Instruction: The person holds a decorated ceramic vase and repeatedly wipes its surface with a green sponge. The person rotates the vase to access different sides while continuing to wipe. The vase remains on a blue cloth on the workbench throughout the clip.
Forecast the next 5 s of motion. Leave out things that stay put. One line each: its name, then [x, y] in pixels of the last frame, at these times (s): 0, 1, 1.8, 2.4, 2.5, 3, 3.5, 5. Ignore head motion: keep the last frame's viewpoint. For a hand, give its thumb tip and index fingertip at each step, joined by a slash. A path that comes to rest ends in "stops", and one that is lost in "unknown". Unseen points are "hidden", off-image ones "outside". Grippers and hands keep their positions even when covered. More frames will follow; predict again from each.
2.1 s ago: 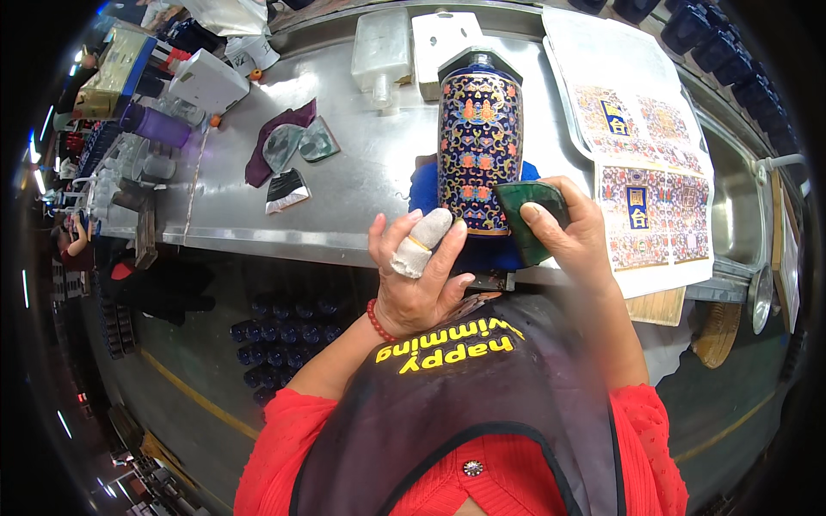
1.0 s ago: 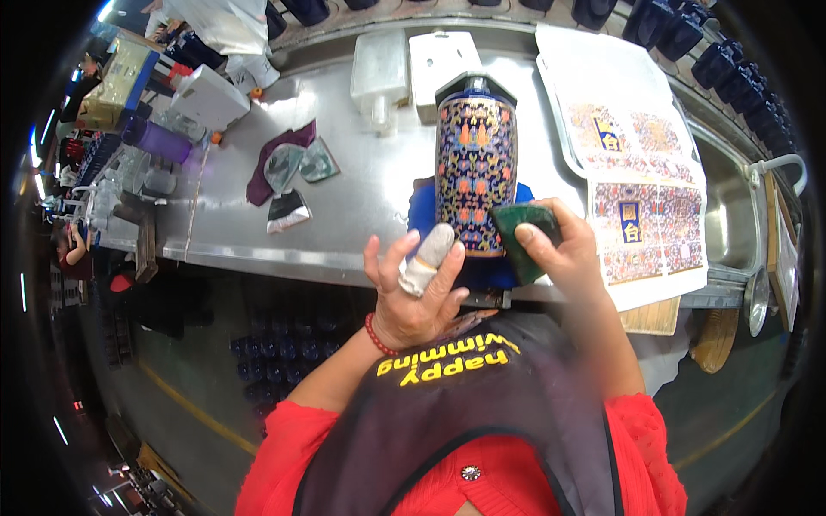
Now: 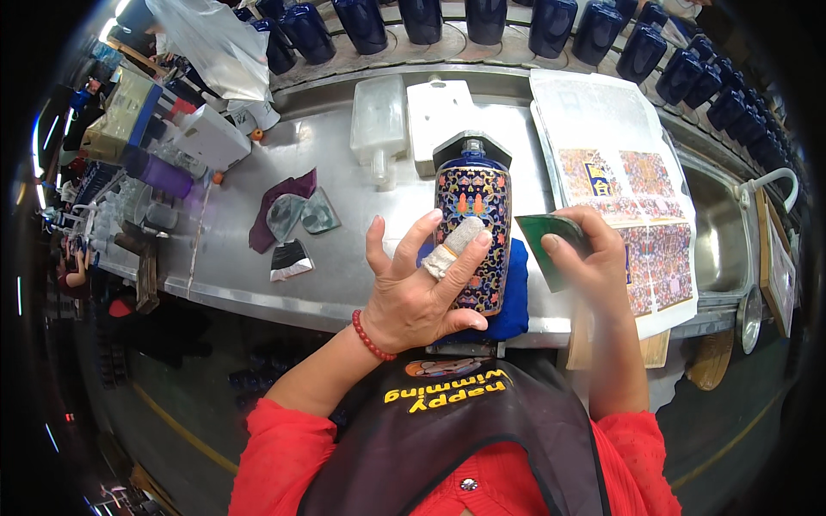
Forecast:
green wiping sponge: [551, 245] [527, 218] [501, 185] [545, 204] [544, 208] [549, 216] [542, 222] [526, 279]
left hand: [493, 325]/[479, 238] [475, 219]/[471, 163] [481, 310]/[494, 272] [480, 287]/[472, 200] [479, 253]/[475, 176] [472, 243]/[475, 182] [469, 238]/[467, 176] [465, 277]/[459, 197]
right hand: [543, 240]/[547, 223] [525, 221]/[523, 201] [503, 170]/[507, 156] [534, 194]/[536, 190] [536, 202]/[539, 196] [546, 215]/[549, 208] [534, 226]/[537, 215] [527, 288]/[531, 273]

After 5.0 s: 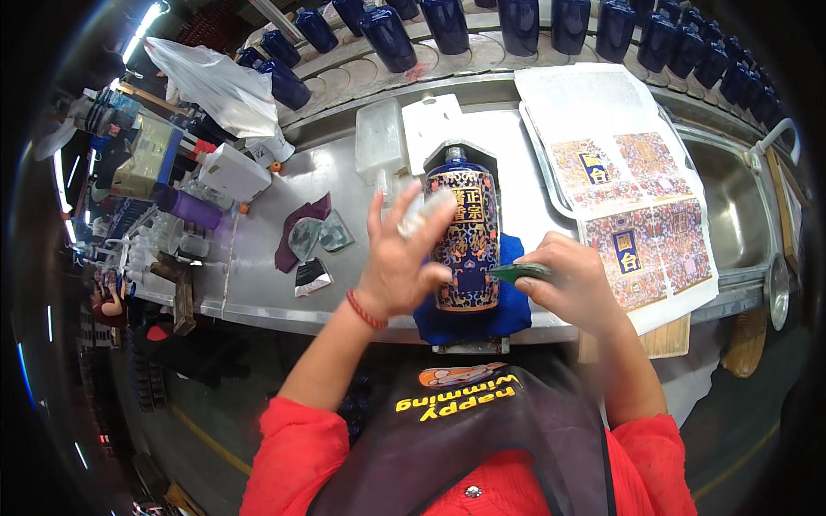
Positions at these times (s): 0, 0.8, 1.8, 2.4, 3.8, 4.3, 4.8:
decorated dark blue ceramic vase: [463, 233] [436, 260] [317, 303] [454, 245] [459, 233] stops
green wiping sponge: [521, 273] [506, 361] [431, 384] [508, 370] [479, 313] [488, 319] [505, 317]
left hand: [455, 274]/[447, 203] [386, 160]/[415, 171] [249, 253]/[265, 233] [437, 138]/[439, 147] [464, 320]/[441, 258] [471, 307]/[438, 244] [470, 308]/[424, 245]
right hand: [524, 282]/[525, 267] [506, 349]/[495, 341] [428, 384]/[424, 367] [518, 351]/[508, 347] [498, 336]/[488, 327] [507, 331]/[496, 324] [486, 315]/[492, 300]

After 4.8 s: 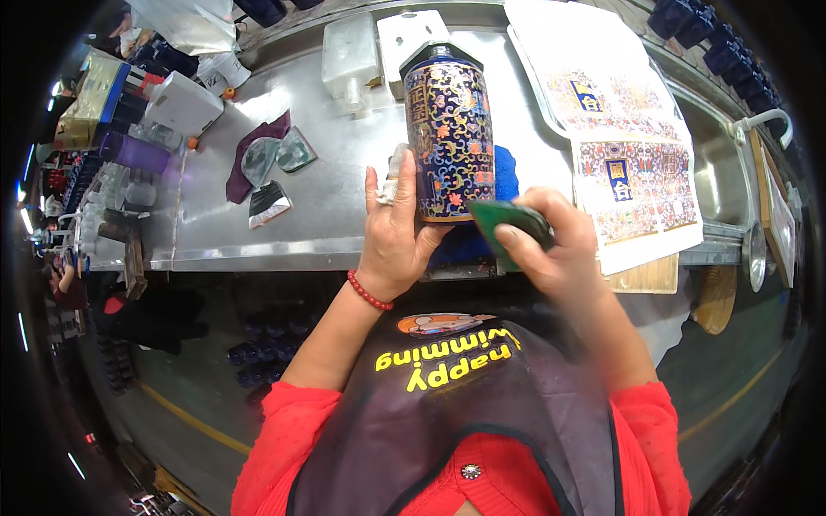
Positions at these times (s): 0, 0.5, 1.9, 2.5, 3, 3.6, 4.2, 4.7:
green wiping sponge: [508, 230] [489, 228] [509, 230] [517, 229] [490, 232] [465, 252] [493, 241] [539, 206]
left hand: [459, 226]/[406, 151] [454, 227]/[400, 155] [442, 244]/[459, 219] [440, 244]/[441, 204] [449, 227]/[420, 163] [458, 223]/[425, 141] [467, 220]/[407, 126] [396, 120]/[394, 88]
right hand: [487, 228]/[493, 210] [500, 220]/[503, 203] [502, 217]/[507, 205] [501, 216]/[508, 200] [492, 221]/[498, 200] [489, 264]/[475, 239] [500, 252]/[489, 230] [522, 226]/[535, 168]

